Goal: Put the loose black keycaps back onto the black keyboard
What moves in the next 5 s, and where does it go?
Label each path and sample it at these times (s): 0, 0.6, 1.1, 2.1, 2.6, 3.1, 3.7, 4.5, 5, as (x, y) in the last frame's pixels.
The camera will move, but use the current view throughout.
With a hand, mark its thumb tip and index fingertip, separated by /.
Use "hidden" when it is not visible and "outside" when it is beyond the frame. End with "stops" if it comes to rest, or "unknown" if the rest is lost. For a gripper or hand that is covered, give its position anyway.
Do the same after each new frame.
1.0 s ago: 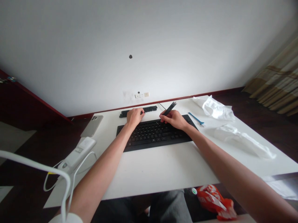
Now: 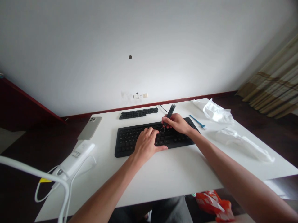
black keycap puller: (170, 113) (168, 116) (166, 117) (164, 120) (158, 126) (164, 121) (167, 124) (171, 121) (172, 120)
left hand: (166, 148)/(160, 134) (167, 147)/(160, 136) (167, 148)/(159, 137) (164, 144)/(157, 136) (164, 144)/(158, 137) (158, 137)/(157, 136) (158, 135)/(158, 135) (160, 136)/(159, 135) (160, 136)/(159, 134)
right hand: (162, 118)/(163, 125) (159, 123)/(161, 125) (159, 124)/(160, 128) (158, 131)/(158, 132) (154, 133)/(157, 134) (157, 131)/(159, 132) (159, 133)/(159, 133) (162, 132)/(161, 132) (163, 130)/(161, 131)

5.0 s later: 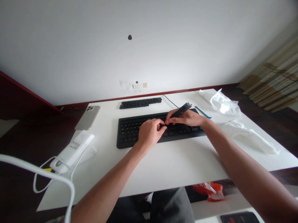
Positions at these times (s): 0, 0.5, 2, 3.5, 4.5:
black keycap puller: (181, 111) (180, 107) (186, 101) stops
black keycap: hidden (161, 125) (151, 122) (151, 107) (151, 107)
left hand: (165, 128)/(163, 125) (164, 129)/(162, 123) (155, 122)/(153, 121) (151, 107)/(152, 108) (150, 105)/(150, 107)
right hand: (170, 122)/(167, 123) (168, 114)/(167, 116) (174, 106)/(173, 109) (175, 104)/(174, 108) (175, 104)/(174, 108)

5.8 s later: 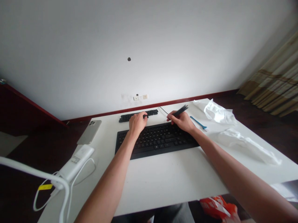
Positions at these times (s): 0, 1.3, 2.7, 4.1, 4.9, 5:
black keycap puller: (180, 112) (172, 117) (168, 123) (177, 113) stops
left hand: (146, 117)/(147, 115) (170, 147)/(164, 136) (172, 156)/(166, 138) (163, 139)/(163, 130) (163, 138)/(163, 135) (164, 139)/(163, 134)
right hand: (168, 115)/(168, 119) (162, 125)/(164, 129) (160, 132)/(163, 136) (165, 117)/(167, 123) (167, 116)/(168, 121) (167, 115)/(168, 121)

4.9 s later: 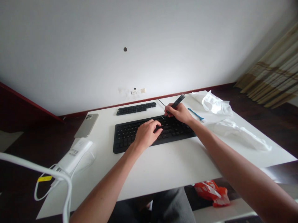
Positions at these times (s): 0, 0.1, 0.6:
black keycap: (158, 127) (159, 127) (148, 121)
left hand: (161, 129)/(161, 127) (162, 130)/(161, 126) (151, 121)/(150, 120)

